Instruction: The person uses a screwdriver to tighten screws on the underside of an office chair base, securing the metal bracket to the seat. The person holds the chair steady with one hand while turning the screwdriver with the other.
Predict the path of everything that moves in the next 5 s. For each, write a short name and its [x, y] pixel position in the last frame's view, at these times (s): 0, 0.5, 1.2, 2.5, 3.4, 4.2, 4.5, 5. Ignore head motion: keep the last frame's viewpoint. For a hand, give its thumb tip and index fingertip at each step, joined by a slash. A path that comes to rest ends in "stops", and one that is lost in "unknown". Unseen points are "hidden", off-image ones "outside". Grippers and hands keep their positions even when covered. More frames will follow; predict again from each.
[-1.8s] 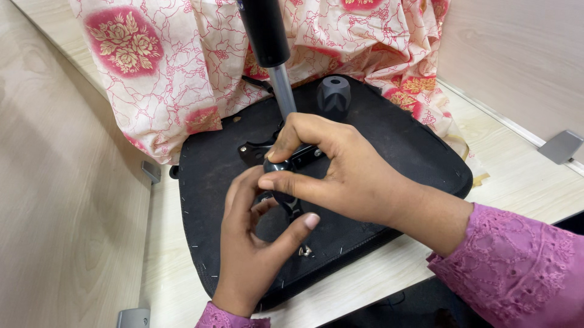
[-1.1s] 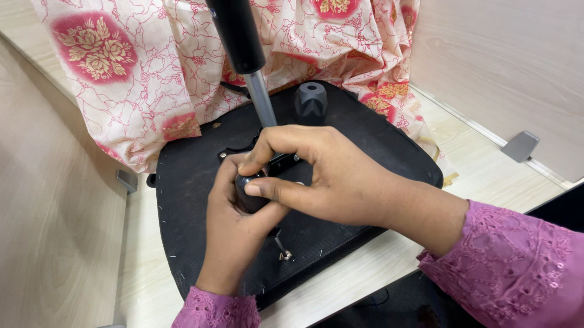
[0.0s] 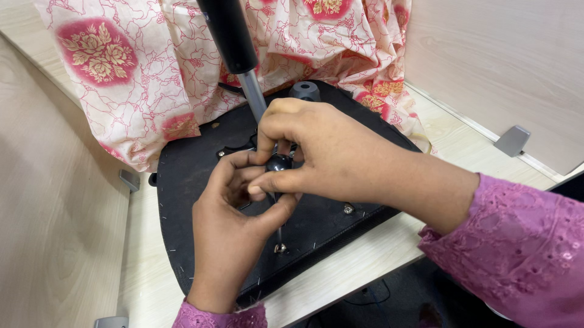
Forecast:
black-handled screwdriver: [278, 191] [262, 200] [249, 202] [262, 199] [268, 195] [272, 194] [267, 207] [259, 197]
left hand: [291, 196]/[264, 163] [271, 198]/[245, 165] [278, 187]/[237, 154] [277, 194]/[250, 163] [273, 195]/[237, 157] [279, 196]/[235, 148] [302, 216]/[244, 158] [264, 191]/[230, 152]
right hand: [263, 192]/[274, 160] [250, 202]/[234, 167] [250, 190]/[217, 171] [243, 196]/[244, 170] [256, 188]/[233, 160] [265, 194]/[249, 156] [265, 200]/[250, 171] [254, 193]/[230, 164]

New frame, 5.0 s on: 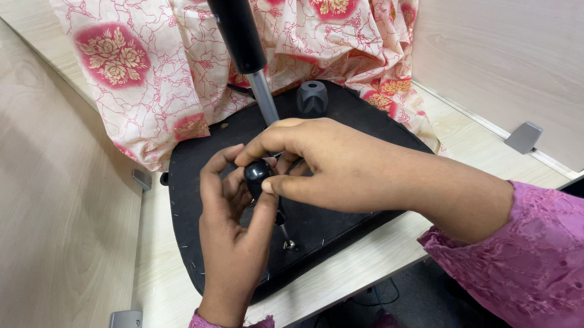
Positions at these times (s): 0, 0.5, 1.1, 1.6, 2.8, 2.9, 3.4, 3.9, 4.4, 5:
black-handled screwdriver: [266, 193] [278, 198] [350, 224] [361, 164] [355, 151] [353, 153] [348, 148] [349, 147] [354, 149] [363, 158]
left hand: [271, 188]/[239, 151] [287, 200]/[254, 151] [337, 239]/[333, 222] [304, 201]/[270, 155] [315, 156]/[290, 138] [315, 155]/[290, 139] [316, 154]/[289, 135] [316, 158]/[282, 133] [314, 156]/[279, 130] [315, 153]/[273, 122]
right hand: [261, 188]/[238, 161] [266, 195]/[289, 166] [383, 231]/[357, 214] [365, 177]/[368, 163] [353, 161]/[349, 142] [353, 162]/[349, 145] [352, 155]/[343, 143] [356, 154]/[345, 140] [355, 158]/[346, 137] [363, 168]/[373, 157]

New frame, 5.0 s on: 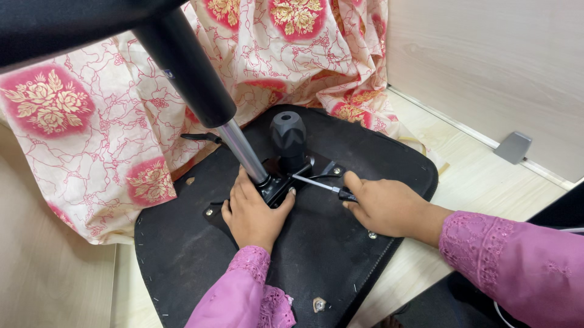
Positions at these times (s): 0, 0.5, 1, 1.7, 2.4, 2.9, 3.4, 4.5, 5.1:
black-handled screwdriver: [347, 194] [356, 204] [352, 213] [354, 225] [358, 221] [354, 224] [354, 224] [349, 209] [350, 208]
right hand: [349, 207]/[358, 191] [354, 214]/[366, 201] [352, 223]/[358, 211] [339, 216]/[349, 228] [338, 218]/[349, 223] [335, 231]/[342, 220] [334, 204]/[337, 227] [341, 223]/[348, 202] [349, 224]/[343, 193]

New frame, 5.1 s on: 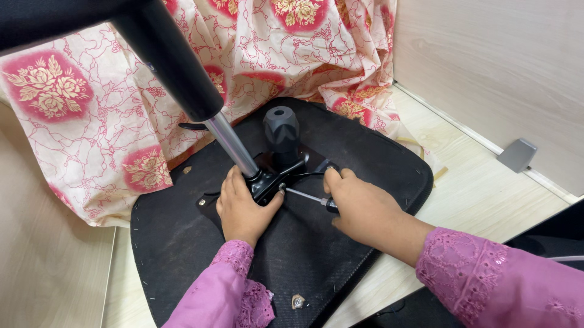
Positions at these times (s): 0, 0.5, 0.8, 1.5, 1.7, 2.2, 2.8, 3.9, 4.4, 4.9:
black-handled screwdriver: [336, 206] [342, 190] [338, 202] [337, 205] [334, 210] [329, 216] [335, 214] [335, 207] [331, 214] [333, 217]
right hand: [334, 222]/[330, 190] [334, 201]/[334, 175] [324, 216]/[331, 180] [324, 207]/[339, 204] [334, 223]/[330, 191] [316, 215]/[323, 201] [326, 210]/[327, 200] [328, 221]/[335, 192] [317, 210]/[327, 197] [322, 222]/[331, 206]

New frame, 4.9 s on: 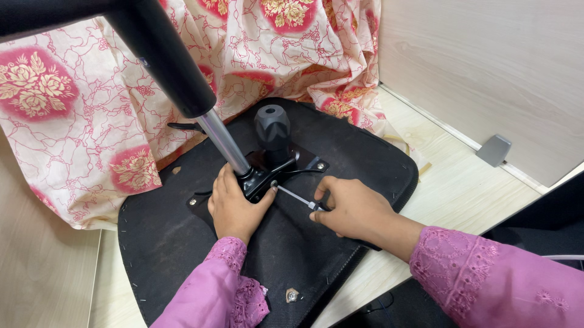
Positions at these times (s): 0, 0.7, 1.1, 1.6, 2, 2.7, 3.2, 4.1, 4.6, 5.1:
black-handled screwdriver: [326, 214] [329, 204] [326, 208] [330, 201] [326, 205] [325, 207] [328, 201] [330, 200] [330, 202] [337, 193]
right hand: [314, 218]/[323, 203] [320, 212]/[332, 192] [317, 223]/[320, 192] [319, 209]/[329, 189] [307, 214]/[319, 186] [311, 203]/[318, 199] [316, 213]/[328, 192] [318, 207]/[332, 197] [328, 216]/[330, 189] [325, 193]/[334, 195]

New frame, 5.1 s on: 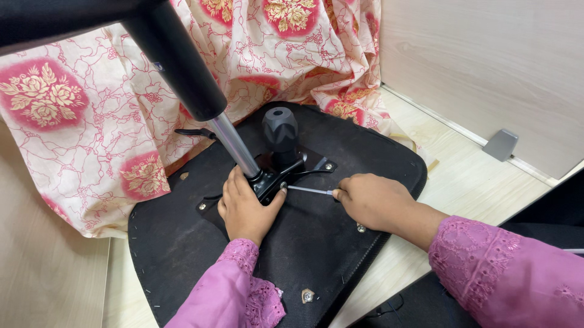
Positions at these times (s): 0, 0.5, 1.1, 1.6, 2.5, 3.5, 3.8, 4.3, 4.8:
black-handled screwdriver: [345, 195] [338, 196] [340, 197] [336, 200] [335, 204] [340, 210] [338, 213] [339, 214] [336, 224]
right hand: [333, 195]/[341, 197] [332, 211]/[345, 193] [344, 210]/[342, 186] [331, 194]/[334, 189] [328, 224]/[331, 190] [342, 216]/[339, 204] [327, 222]/[338, 202] [328, 198]/[334, 223] [325, 220]/[335, 207]

